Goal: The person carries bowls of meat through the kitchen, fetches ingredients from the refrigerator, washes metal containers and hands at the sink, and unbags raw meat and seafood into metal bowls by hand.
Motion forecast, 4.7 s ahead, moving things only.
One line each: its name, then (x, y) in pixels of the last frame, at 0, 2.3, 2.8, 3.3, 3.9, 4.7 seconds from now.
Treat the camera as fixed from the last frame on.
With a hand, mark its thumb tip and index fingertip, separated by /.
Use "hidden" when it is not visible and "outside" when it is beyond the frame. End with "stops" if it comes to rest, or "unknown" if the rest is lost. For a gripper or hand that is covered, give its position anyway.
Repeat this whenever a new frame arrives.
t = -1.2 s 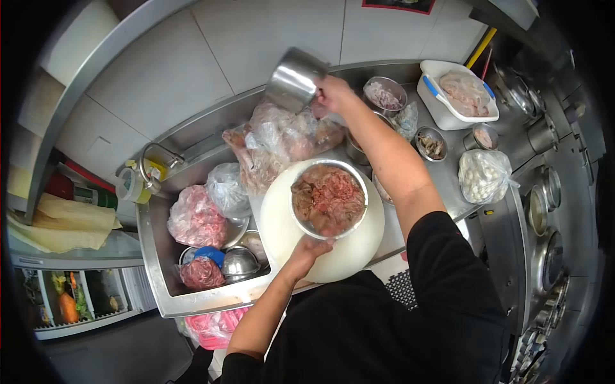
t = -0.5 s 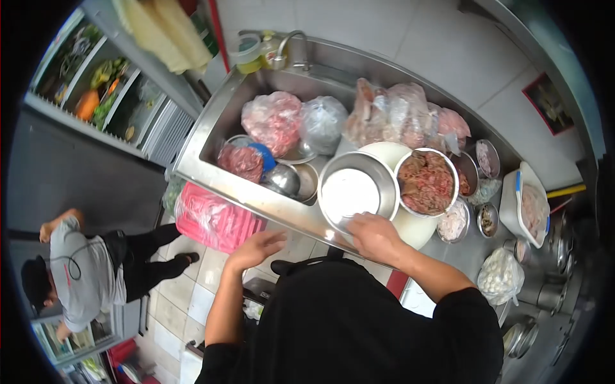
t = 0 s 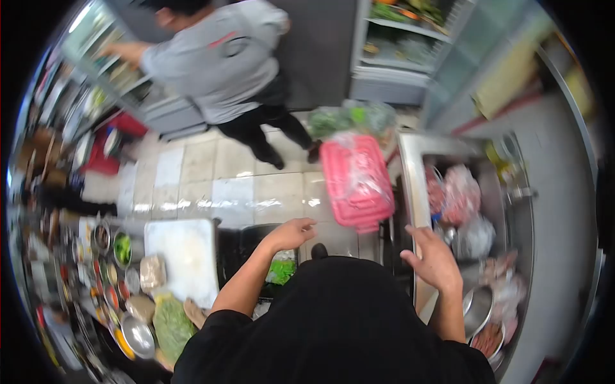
left hand: (315, 233)/(314, 224) (107, 173)/(105, 176) (112, 197)/(115, 204) (83, 187)/(83, 192) (81, 201)/(84, 206) (55, 216)/(55, 219)
right hand: (408, 254)/(412, 228) (196, 116)/(197, 117) (109, 144)/(111, 144) (125, 132)/(128, 131) (69, 169)/(70, 169) (55, 201)/(56, 201)

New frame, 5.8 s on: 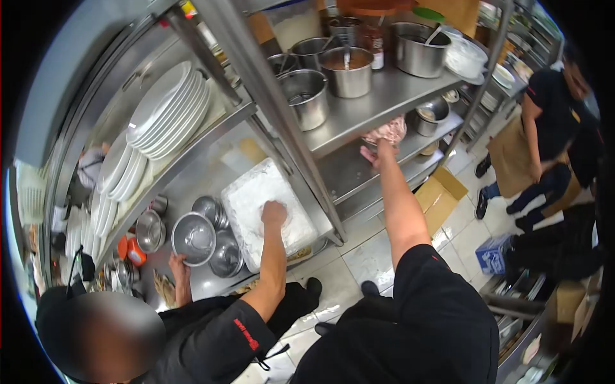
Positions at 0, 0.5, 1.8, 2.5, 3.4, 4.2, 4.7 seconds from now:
tall steel pot: (384, 136) (389, 208) outside outside (126, 354) (102, 350) (91, 343)
left hand: (270, 204)/(268, 201) (329, 374)/(330, 373) outside outside outside (108, 360)/(110, 357) (92, 347)/(92, 343)
right hand: (377, 139)/(391, 148) (400, 215)/(391, 213) outside outside (125, 355)/(127, 356) (101, 350)/(103, 350) (89, 346)/(91, 342)

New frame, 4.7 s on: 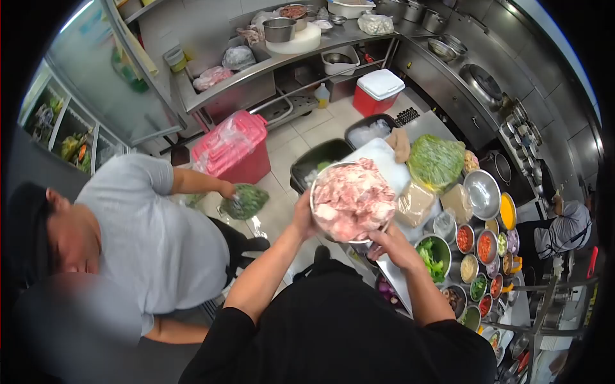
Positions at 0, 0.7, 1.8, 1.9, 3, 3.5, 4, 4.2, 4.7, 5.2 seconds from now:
steel pot of dark marinated meat: (292, 14) (292, 14) (292, 14) (292, 14) (292, 14) (292, 14) (292, 14) (293, 15) (259, 37) (217, 111)
wide steel pot: (279, 30) (279, 30) (279, 30) (279, 30) (279, 30) (279, 30) (275, 35) (267, 52) (280, 108) (358, 169)
tall steel pot: (352, 202) (351, 98) (308, 23) (306, 23) (329, 17) (342, 36) (340, 33) (340, 33) hidden hidden
left hand: (313, 186)/(334, 183) (299, 67)/(316, 65) (286, 9)/(290, 17) (283, 10)/(293, 16) (276, 16)/(269, 12) (273, 29)/(275, 34) (272, 36)/(272, 40) (272, 54)/(271, 57) (307, 107)/(298, 113) (369, 145)/(365, 157)
right hand: (367, 231)/(370, 216) (326, 97)/(353, 75) (292, 2)/outside (287, 1)/(287, 1) (327, 1)/outside (339, 24)/(340, 18) (301, 19)/(297, 22) (300, 21)/(295, 24) (267, 40)/(263, 46) (222, 104)/(225, 115)

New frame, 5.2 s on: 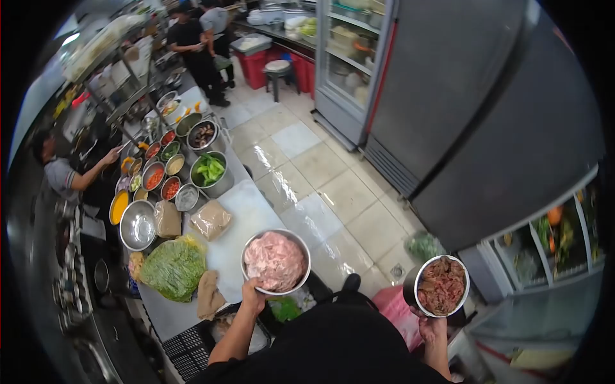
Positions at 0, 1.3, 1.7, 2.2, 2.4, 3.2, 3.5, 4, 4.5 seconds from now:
steel pot of dark marinated meat: (438, 287) (351, 83) (336, 58) (305, 32) (298, 30) (257, 24) (247, 24) (215, 25) (181, 36)
wide steel pot: (275, 261) (264, 127) (264, 82) (265, 55) (263, 43) (220, 32) (210, 35) (187, 40) (178, 41)
left hand: (261, 284)/(265, 276) (262, 135)/(261, 139) (263, 85)/(263, 89) (260, 60)/(260, 61) (257, 46)/(260, 48) (217, 34)/(218, 35) (207, 35)/(208, 38) (188, 39)/(187, 42) (180, 39)/(178, 44)
right hand: (436, 300)/(428, 293) (359, 93)/(352, 96) (342, 67)/(337, 71) (309, 38)/(306, 42) (302, 35)/(300, 39) (261, 28)/(259, 30) (252, 27)/(250, 29) (220, 28)/(218, 30) (185, 38)/(184, 40)

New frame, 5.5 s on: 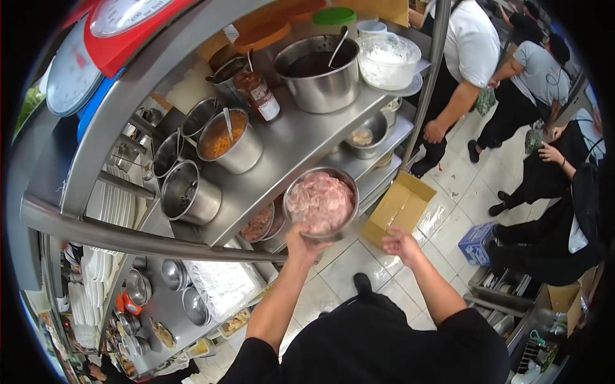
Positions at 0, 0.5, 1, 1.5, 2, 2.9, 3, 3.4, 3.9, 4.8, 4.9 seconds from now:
wide steel pot: (321, 203) (314, 180) (314, 180) hidden hidden hidden hidden hidden hidden hidden hidden
left hand: (306, 227)/(311, 216) (301, 235)/(308, 226) outside/(241, 383) outside outside outside outside outside outside outside outside
right hand: (393, 235)/(387, 229) (357, 254)/(351, 250) (248, 332)/(245, 330) (208, 374)/(208, 373) outside (182, 368)/(184, 366) (177, 375)/(178, 372) outside (169, 380)/(169, 378) outside outside

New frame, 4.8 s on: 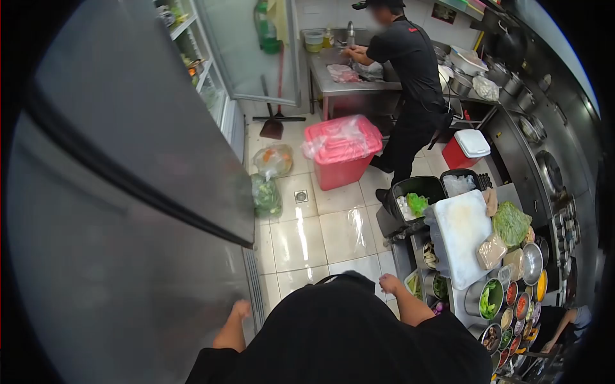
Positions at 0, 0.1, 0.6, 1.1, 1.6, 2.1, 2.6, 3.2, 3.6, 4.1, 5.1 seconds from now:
red bin with pink lid: (341, 149) (341, 149) (341, 149) (341, 149) (341, 149) (344, 154) (334, 167) (310, 166) (296, 131) (298, 100) (295, 85)
glass door of vegetable refrigerator: (252, 48) (252, 48) (252, 48) (249, 21) (250, 34) (234, 80) stops
left hand: (253, 319)/(251, 315) (249, 272)/(250, 274) (281, 180)/(281, 181) (306, 44)/(306, 41) (299, 64)/(295, 65) (321, 126)/(317, 130) (300, 165)/(298, 172) (284, 175)/(286, 183) (275, 142)/(277, 149) (279, 100)/(277, 104) (186, 60)/(178, 69)
right hand: (379, 286)/(377, 284) (384, 285)/(384, 287) (372, 207)/(371, 204) (340, 176)/(341, 174) (330, 170)/(332, 171) (331, 152)/(335, 158) (337, 173)/(346, 174) (327, 160)/(332, 157) (308, 124)/(319, 118) (288, 104)/(295, 102) (348, 88)/(348, 87)

